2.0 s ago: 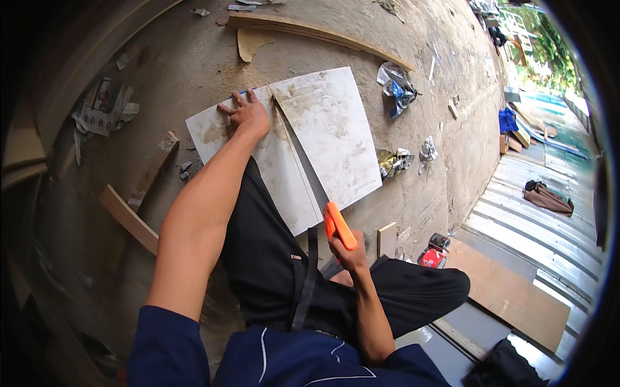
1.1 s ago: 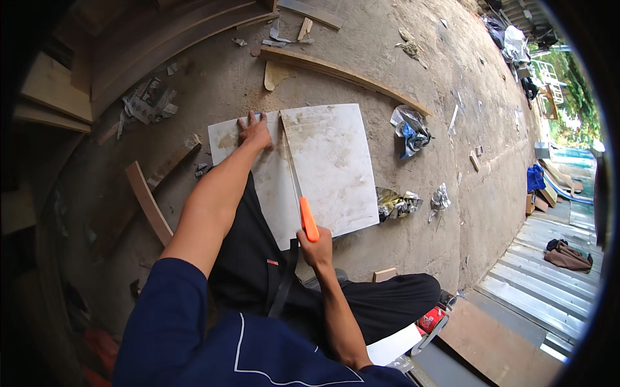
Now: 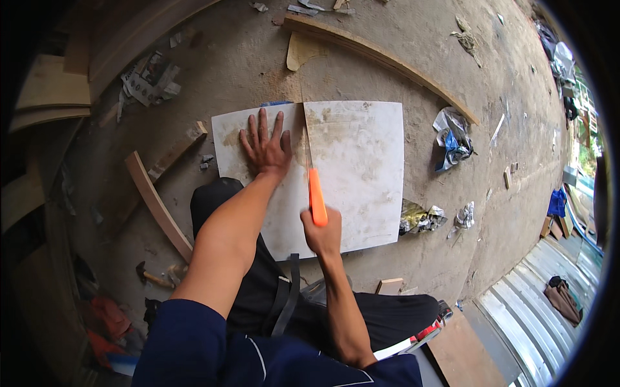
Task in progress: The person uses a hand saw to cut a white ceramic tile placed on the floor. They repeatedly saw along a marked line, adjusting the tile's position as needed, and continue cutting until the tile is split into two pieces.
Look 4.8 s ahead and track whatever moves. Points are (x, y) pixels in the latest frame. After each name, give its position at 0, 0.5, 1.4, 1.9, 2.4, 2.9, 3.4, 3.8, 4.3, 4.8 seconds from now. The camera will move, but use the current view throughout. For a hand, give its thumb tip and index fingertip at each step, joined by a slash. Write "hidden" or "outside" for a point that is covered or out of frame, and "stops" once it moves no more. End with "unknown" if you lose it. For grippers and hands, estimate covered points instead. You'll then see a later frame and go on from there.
hand saw with orange handle: (312, 168) (313, 205) (316, 230) (317, 201) (317, 165) (317, 166) (317, 167) (316, 166) (320, 164) (319, 175)
right hand: (302, 215)/(309, 225) (307, 246)/(313, 259) (308, 263)/(312, 272) (309, 242)/(314, 251) (309, 205)/(314, 216) (307, 203)/(313, 214) (305, 210)/(311, 220) (307, 203)/(311, 213) (310, 204)/(314, 215) (309, 216)/(313, 226)

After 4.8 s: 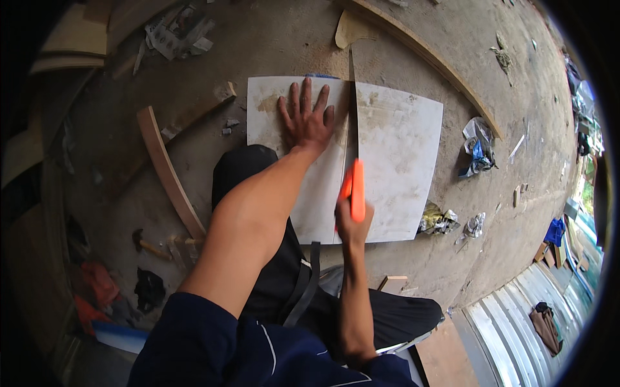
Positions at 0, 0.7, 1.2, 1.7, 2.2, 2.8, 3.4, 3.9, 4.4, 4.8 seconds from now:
hand saw with orange handle: (356, 159) (352, 177) (355, 152) (355, 132) (359, 137) (359, 180) (356, 187) (363, 153) (360, 155) (358, 189)
right hand: (340, 200)/(342, 211) (337, 216)/(340, 225) (336, 194)/(340, 205) (338, 170)/(341, 182) (341, 175)/(344, 187) (349, 226)/(352, 241) (345, 235)/(349, 247) (350, 199)/(353, 214) (345, 203)/(348, 216) (343, 232)/(347, 243)

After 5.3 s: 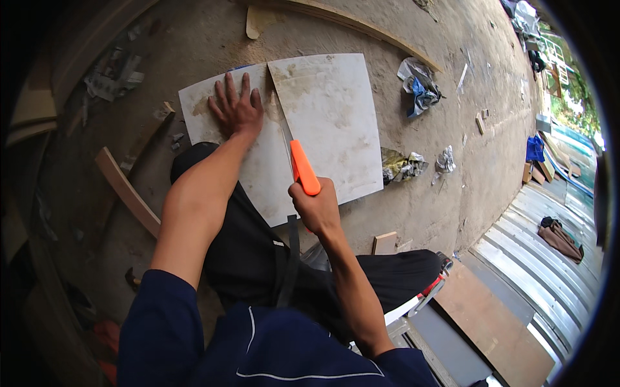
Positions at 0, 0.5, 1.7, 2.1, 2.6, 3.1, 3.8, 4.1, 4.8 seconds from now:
hand saw with orange handle: (293, 141) (297, 144) (293, 127) (291, 128) (290, 147) (292, 156) (288, 129) (302, 167) (304, 180)
right hand: (296, 189)/(305, 203) (299, 193)/(309, 207) (296, 176)/(307, 191) (292, 174)/(301, 187) (291, 195)/(301, 210) (294, 199)/(302, 212) (286, 167)/(293, 183) (307, 212)/(313, 225) (308, 227)/(315, 237)

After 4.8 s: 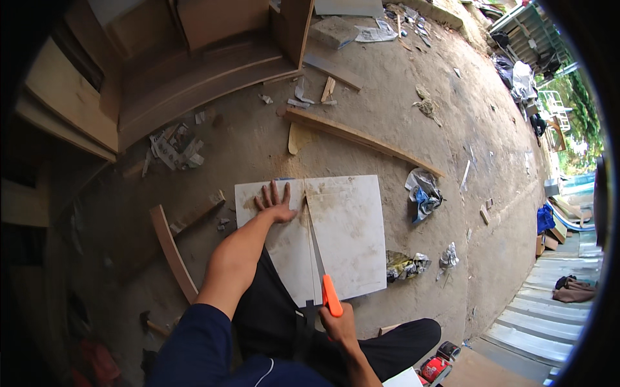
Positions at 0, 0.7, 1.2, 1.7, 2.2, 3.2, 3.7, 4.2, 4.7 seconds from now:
hand saw with orange handle: (324, 273) (317, 244) (320, 270) (327, 255) (318, 241) (319, 267) (318, 273) (311, 247) (311, 231)
right hand: (322, 307)/(327, 316) (315, 277)/(319, 290) (315, 301)/(319, 311) (328, 287)/(328, 299) (318, 273)/(321, 285) (316, 303)/(320, 311) (310, 306)/(315, 313) (304, 278)/(311, 285) (304, 264)/(309, 273)

